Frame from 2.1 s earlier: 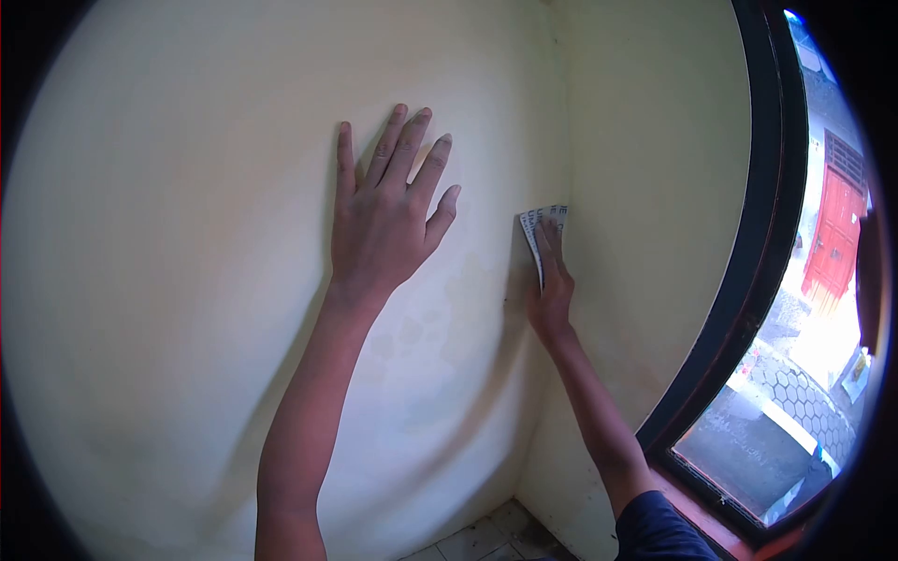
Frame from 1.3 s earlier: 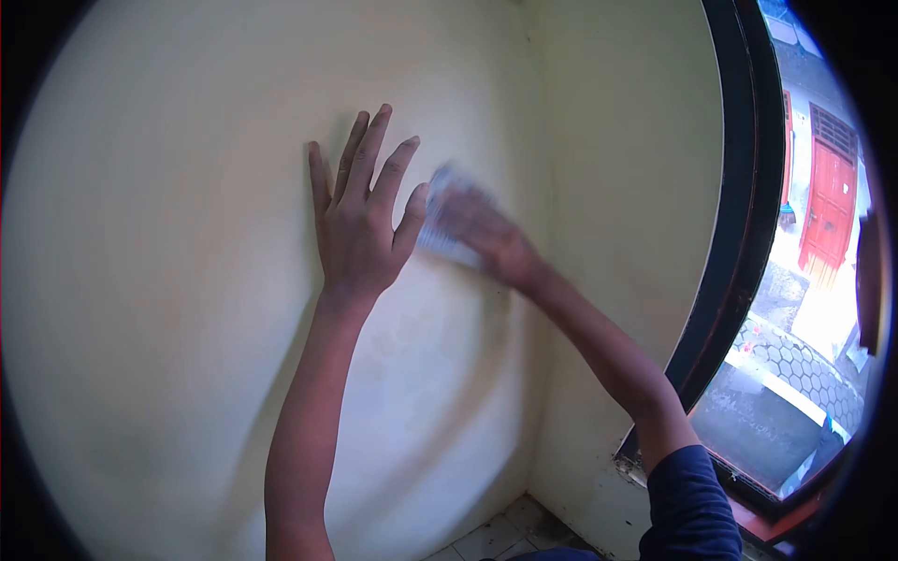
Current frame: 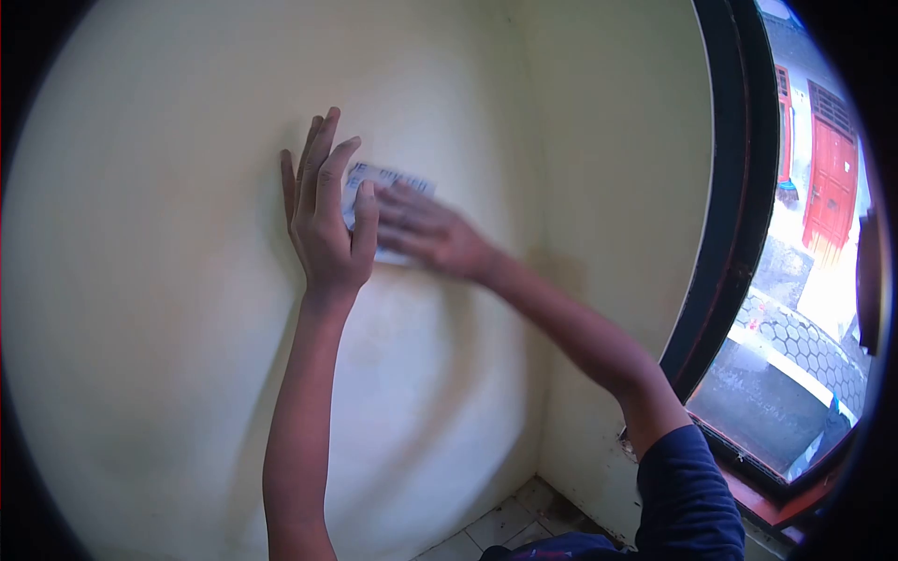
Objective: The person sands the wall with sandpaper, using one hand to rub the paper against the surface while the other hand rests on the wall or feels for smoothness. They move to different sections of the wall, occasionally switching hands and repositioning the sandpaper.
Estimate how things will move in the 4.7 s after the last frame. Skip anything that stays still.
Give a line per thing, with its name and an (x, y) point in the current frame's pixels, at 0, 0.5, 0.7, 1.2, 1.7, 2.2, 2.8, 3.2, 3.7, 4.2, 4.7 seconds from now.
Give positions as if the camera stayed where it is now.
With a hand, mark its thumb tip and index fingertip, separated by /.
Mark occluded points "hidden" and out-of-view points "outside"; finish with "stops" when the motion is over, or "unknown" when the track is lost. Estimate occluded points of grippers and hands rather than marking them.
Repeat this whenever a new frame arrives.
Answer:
sandpaper sheet with blue-printed backing: (387, 213) (491, 84) (417, 218) (386, 237) (375, 247) (373, 256) (399, 240) (374, 307) (378, 266) (380, 216) (382, 260)
left hand: (372, 177)/(366, 140) (365, 193)/(374, 177) (365, 192)/(371, 179) (360, 200)/(357, 163) (355, 215)/(364, 181) (346, 204)/(352, 171) (348, 203)/(353, 176) (360, 205)/(365, 178) (369, 212)/(373, 184) (353, 202)/(361, 172) (354, 201)/(363, 179)
right hand: (407, 220)/(380, 195) (507, 124)/(484, 83) (436, 237)/(396, 226) (401, 254)/(363, 244) (405, 248)/(366, 238) (402, 261)/(365, 255) (427, 233)/(395, 217) (402, 320)/(367, 308) (407, 254)/(372, 242) (404, 213)/(367, 196) (407, 271)/(371, 264)

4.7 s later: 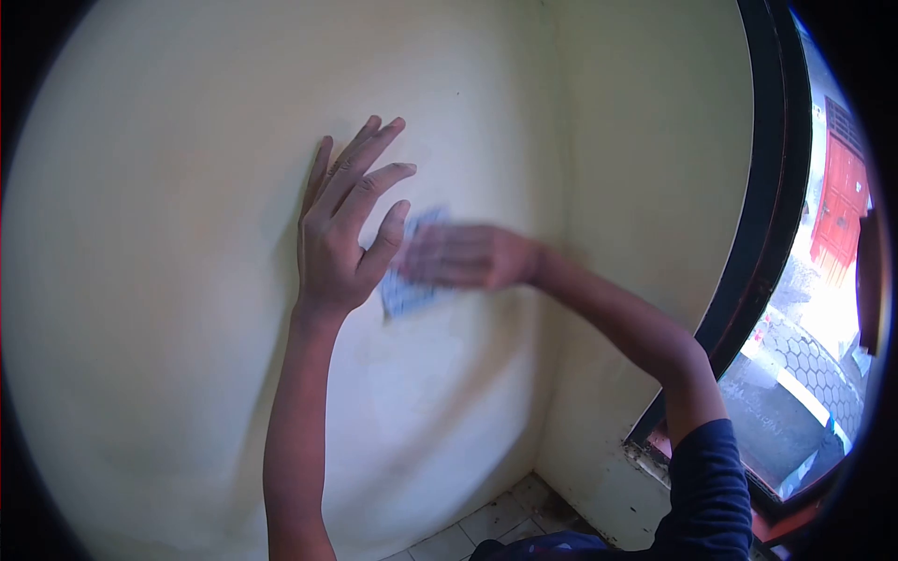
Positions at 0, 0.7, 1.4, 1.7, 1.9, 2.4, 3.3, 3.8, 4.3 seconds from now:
sandpaper sheet with blue-printed backing: (417, 262) (478, 80) (494, 79) (527, 252) (542, 142) (546, 207) (313, 389) (304, 264) (290, 375)
left hand: (398, 199)/(409, 174) (410, 209)/(423, 178) (368, 210)/(377, 168) (382, 213)/(402, 149) (425, 220)/(447, 161) (426, 218)/(446, 162) (274, 449)/(240, 427) (284, 473)/(257, 452) (282, 480)/(265, 454)
right hand: (443, 276)/(406, 267) (500, 115)/(477, 75) (507, 137)/(484, 81) (538, 285)/(524, 240) (556, 191)/(544, 140) (546, 249)/(547, 204) (327, 401)/(295, 391) (330, 311)/(286, 269) (309, 383)/(275, 376)

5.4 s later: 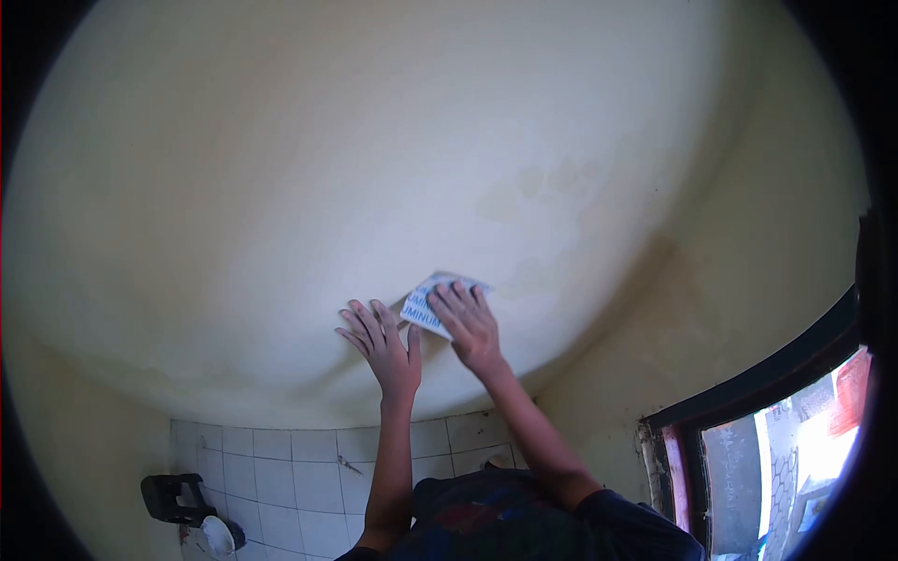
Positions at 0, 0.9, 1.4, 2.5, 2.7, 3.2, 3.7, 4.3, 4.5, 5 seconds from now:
sandpaper sheet with blue-printed backing: (443, 304) (472, 227) (466, 202) (451, 230) (461, 216) (444, 279) (396, 336) (397, 326) (381, 247) (394, 326)
left hand: (414, 327)/(375, 299) (434, 309)/(399, 281) (422, 317)/(387, 288) (428, 319)/(393, 289) (426, 316)/(393, 290) (400, 333)/(378, 306) (339, 346)/(315, 319) (316, 350)/(298, 319) stops
right hand: (448, 316)/(434, 296) (463, 253)/(451, 216) (464, 232)/(450, 188) (446, 252)/(436, 216) (456, 240)/(448, 204) (445, 296)/(431, 265) (400, 345)/(382, 328) (399, 340)/(385, 317) (379, 274)/(366, 236) (392, 345)/(380, 317)

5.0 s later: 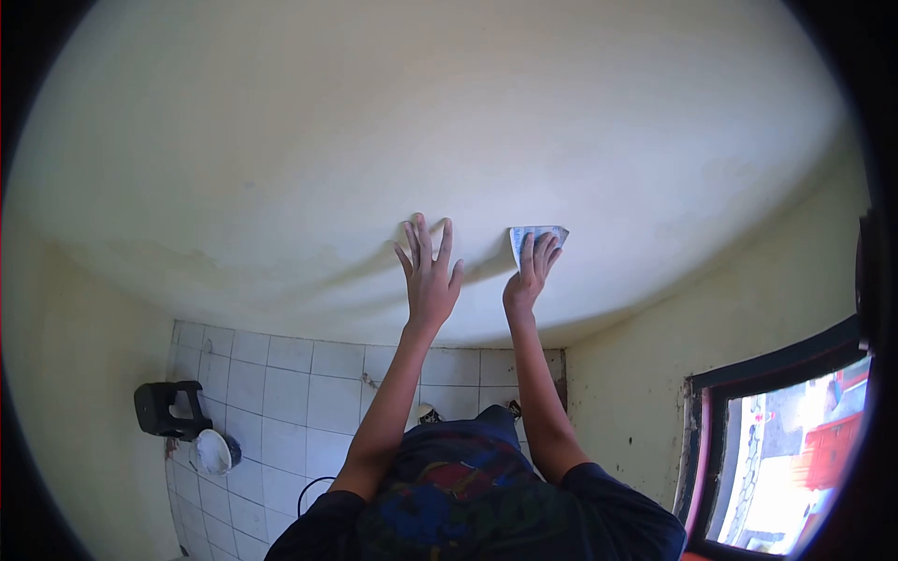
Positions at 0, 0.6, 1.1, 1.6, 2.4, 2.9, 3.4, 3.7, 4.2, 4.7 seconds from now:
sandpaper sheet with blue-printed backing: (537, 245) (549, 231) (611, 295) (622, 299) (709, 144) (631, 144) (607, 186) (557, 226) (639, 156) (650, 155)
left hand: (459, 261)/(448, 220) (491, 252)/(477, 211) (571, 250)/(547, 218) (574, 316)/(565, 286) (556, 263)/(544, 239) (521, 283)/(507, 254) (523, 288)/(516, 256) (517, 291)/(512, 263) (519, 289)/(509, 256) (515, 291)/(504, 257)
right hand: (528, 263)/(528, 233) (547, 250)/(542, 219) (610, 308)/(614, 285) (630, 304)/(623, 294) (691, 159)/(700, 129) (626, 162)/(605, 132) (606, 199)/(587, 176) (555, 240)/(540, 219) (619, 166)/(622, 132) (628, 176)/(624, 142)

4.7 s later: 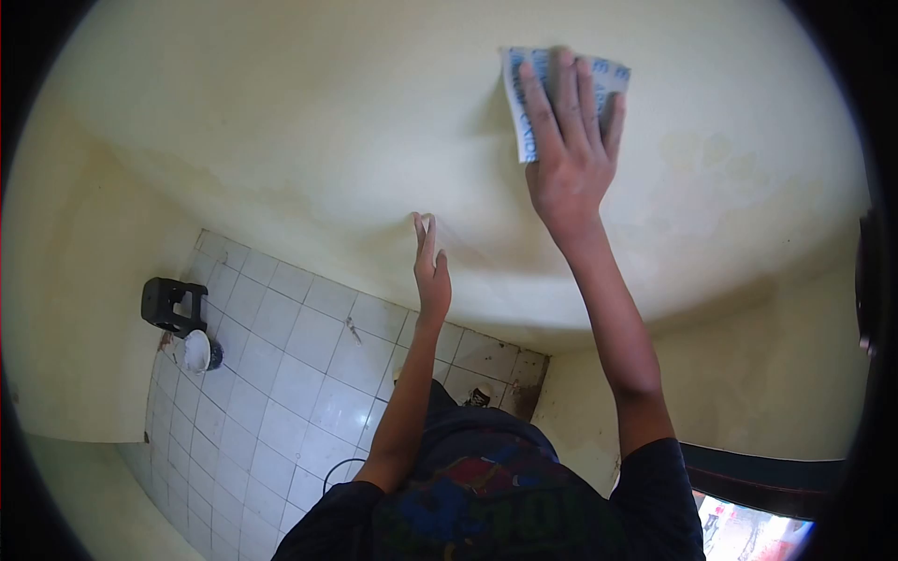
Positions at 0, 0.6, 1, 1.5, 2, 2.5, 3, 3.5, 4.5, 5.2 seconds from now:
sandpaper sheet with blue-printed backing: (564, 104) (538, 140) (485, 260) (544, 132) (484, 231) (471, 222) (445, 306) (468, 341) (459, 342) (499, 354)
left hand: (440, 256)/(432, 217) (439, 252)/(420, 217) (440, 259)/(422, 222) (468, 260)/(454, 220) (439, 256)/(407, 227) (433, 243)/(418, 213) (423, 287)/(435, 262) (427, 253)/(459, 254) (436, 272)/(465, 262) (466, 302)/(462, 302)
right hand: (533, 129)/(510, 81) (527, 158)/(511, 112) (489, 271)/(472, 248) (526, 149)/(507, 109) (491, 243)/(462, 226) (471, 231)/(449, 211) (440, 316)/(445, 300) (473, 338)/(479, 332) (466, 339)/(470, 333) (504, 351)/(508, 346)

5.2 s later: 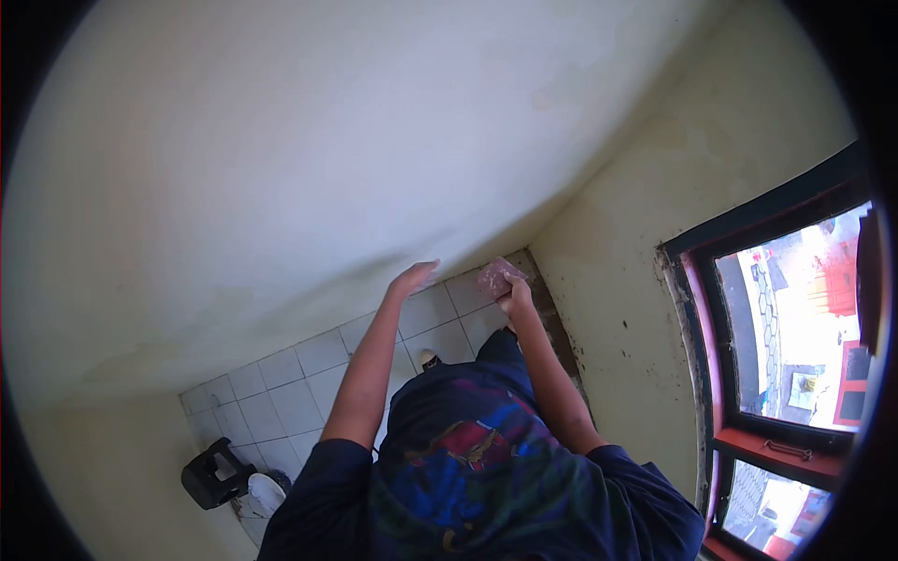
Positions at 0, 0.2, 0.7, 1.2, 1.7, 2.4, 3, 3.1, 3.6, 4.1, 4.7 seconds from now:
sandpaper sheet with blue-printed backing: (500, 278) (515, 232) (496, 200) (508, 186) (508, 179) (517, 200) (541, 182) (530, 167) (506, 179) (515, 214) (503, 188)
left hand: (440, 261)/(434, 263) (408, 234)/(431, 236) (358, 253)/(381, 237) (364, 246)/(384, 240) (398, 240)/(417, 227) (425, 231)/(437, 229) (439, 234)/(448, 235) (435, 233)/(444, 235) (432, 233)/(440, 233) (434, 234)/(443, 233) (432, 239)/(437, 237)
right hand: (503, 272)/(501, 266) (524, 230)/(525, 221) (499, 191)/(496, 184) (508, 194)/(516, 175) (499, 190)/(522, 166) (505, 202)/(521, 191) (526, 185)/(544, 174) (510, 174)/(532, 156) (496, 197)/(519, 176) (514, 212)/(523, 206) (483, 201)/(506, 181)

